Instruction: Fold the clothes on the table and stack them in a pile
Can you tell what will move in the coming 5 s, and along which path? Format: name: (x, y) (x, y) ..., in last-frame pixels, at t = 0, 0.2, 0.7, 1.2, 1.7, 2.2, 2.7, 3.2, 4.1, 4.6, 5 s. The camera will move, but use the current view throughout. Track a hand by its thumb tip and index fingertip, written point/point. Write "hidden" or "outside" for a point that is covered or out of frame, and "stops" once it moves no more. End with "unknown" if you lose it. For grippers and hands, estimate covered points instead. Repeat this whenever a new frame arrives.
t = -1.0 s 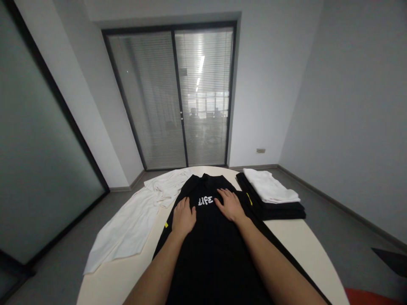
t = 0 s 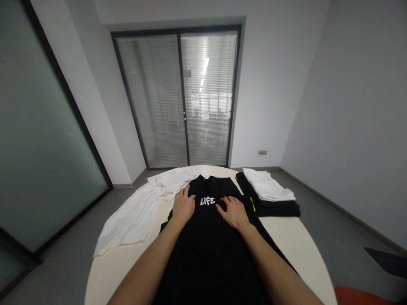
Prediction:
black T-shirt with white LIFE print: (209, 238) (208, 235) (203, 229) (200, 230) (203, 230) (203, 230) (203, 234) (203, 230) (202, 231) (201, 231) (198, 230)
left hand: (193, 201)/(195, 197) (191, 199)/(195, 194) (177, 185)/(174, 176) (159, 182)/(159, 181) (191, 187)/(188, 179) (191, 191)/(192, 188) (188, 202)/(187, 196) (195, 200)/(193, 193) (167, 193)/(168, 190) (170, 190)/(168, 183) (167, 184)/(166, 184)
right hand: (218, 205)/(221, 200) (220, 198)/(223, 198) (223, 192)/(222, 192) (224, 193)/(225, 187) (223, 194)/(227, 188) (223, 192)/(226, 186) (225, 193)/(226, 190) (228, 191)/(229, 192) (218, 194)/(219, 191) (160, 274)/(153, 243) (149, 277)/(146, 243)

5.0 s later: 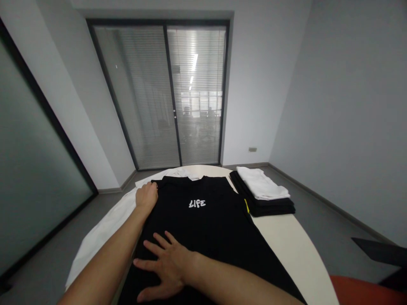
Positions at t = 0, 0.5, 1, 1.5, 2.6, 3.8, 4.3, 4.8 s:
black T-shirt with white LIFE print: (192, 238) (191, 239) (190, 237) (190, 236) (192, 235) (191, 234) (188, 229) (188, 227)
left hand: (156, 189)/(156, 189) (169, 191)/(168, 186) (199, 206)/(194, 198) (202, 207)/(199, 198) (206, 212)/(205, 200) (207, 209)/(206, 199) (204, 205)/(204, 199) (203, 204)/(204, 199)
right hand: outside/(132, 263) (175, 238)/(172, 233) (226, 194)/(226, 196) (223, 194)/(222, 190) (238, 183)/(235, 186) (230, 197)/(226, 195) (214, 181)/(211, 180) (204, 178)/(206, 175)

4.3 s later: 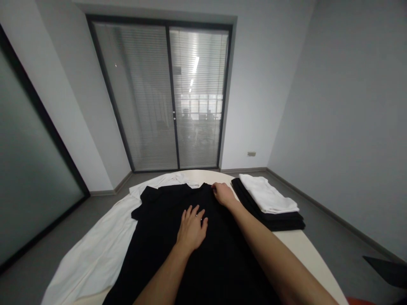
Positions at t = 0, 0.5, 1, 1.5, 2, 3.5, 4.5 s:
black T-shirt with white LIFE print: (187, 245) (186, 241) (186, 242) (185, 241) (185, 242) (193, 258) (193, 260)
left hand: (206, 219)/(205, 211) (204, 217)/(204, 210) (203, 217)/(203, 210) (187, 211)/(185, 202) (182, 207)/(177, 198) (220, 235)/(220, 221) outside
right hand: (215, 190)/(213, 189) (204, 185)/(206, 182) (206, 183)/(206, 181) (187, 185)/(186, 184) (188, 184)/(186, 184) (240, 213)/(239, 210) (240, 218)/(236, 212)

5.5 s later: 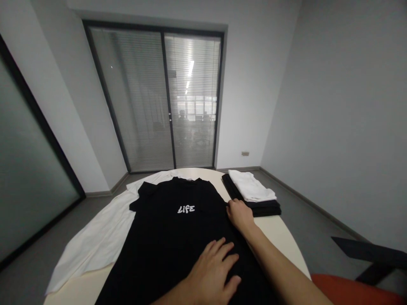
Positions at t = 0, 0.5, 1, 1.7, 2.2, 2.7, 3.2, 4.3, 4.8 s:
left hand: (241, 283)/(241, 257) (220, 253)/(220, 228) (212, 238)/(209, 218) (218, 245)/(215, 221) (230, 278)/(237, 251) outside outside/(258, 288) (231, 268)/(229, 238) (235, 280)/(232, 240)
right hand: (228, 206)/(229, 207) (223, 197)/(222, 200) (209, 183)/(206, 183) (212, 183)/(213, 182) (214, 188)/(219, 188) (221, 195)/(224, 194) (218, 198)/(216, 192) (227, 198)/(227, 198) (228, 204)/(227, 199)

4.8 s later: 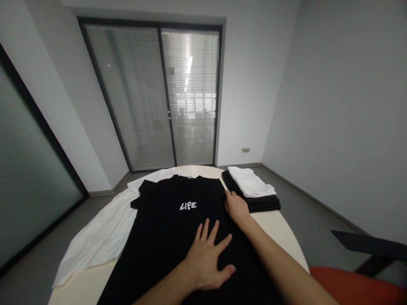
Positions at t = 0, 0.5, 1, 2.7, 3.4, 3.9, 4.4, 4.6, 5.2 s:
black T-shirt with white LIFE print: (184, 238) (184, 238) (183, 237) (174, 240) (173, 237) (175, 231) stops
left hand: (235, 272)/(231, 235) (235, 270)/(231, 234) (214, 233)/(218, 226) unknown
right hand: (228, 200)/(227, 195) (229, 199)/(229, 193) (215, 202)/(216, 192) (199, 203)/(201, 204) (203, 194)/(200, 193) (198, 179)/(196, 177) (199, 178)/(200, 177) (199, 174)/(199, 173) (205, 182)/(209, 184)

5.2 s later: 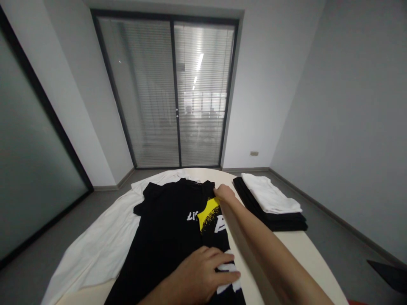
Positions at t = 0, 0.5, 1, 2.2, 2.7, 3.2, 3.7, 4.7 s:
black T-shirt with white LIFE print: (180, 246) (182, 249) (200, 240) (198, 236) (201, 245) (209, 252) (210, 251) (204, 246)
left hand: (225, 283)/(239, 276) (243, 299)/(240, 295) (262, 273)/(259, 271) (236, 270)/(237, 239) outside outside (195, 227)/(192, 214) (157, 204)/(157, 197)
right hand: (215, 190)/(219, 191) (215, 198)/(218, 199) (224, 191)/(226, 187) (220, 181)/(220, 177) (230, 209)/(231, 197) (241, 209)/(236, 204) (214, 201)/(216, 199) (170, 250)/(166, 227)

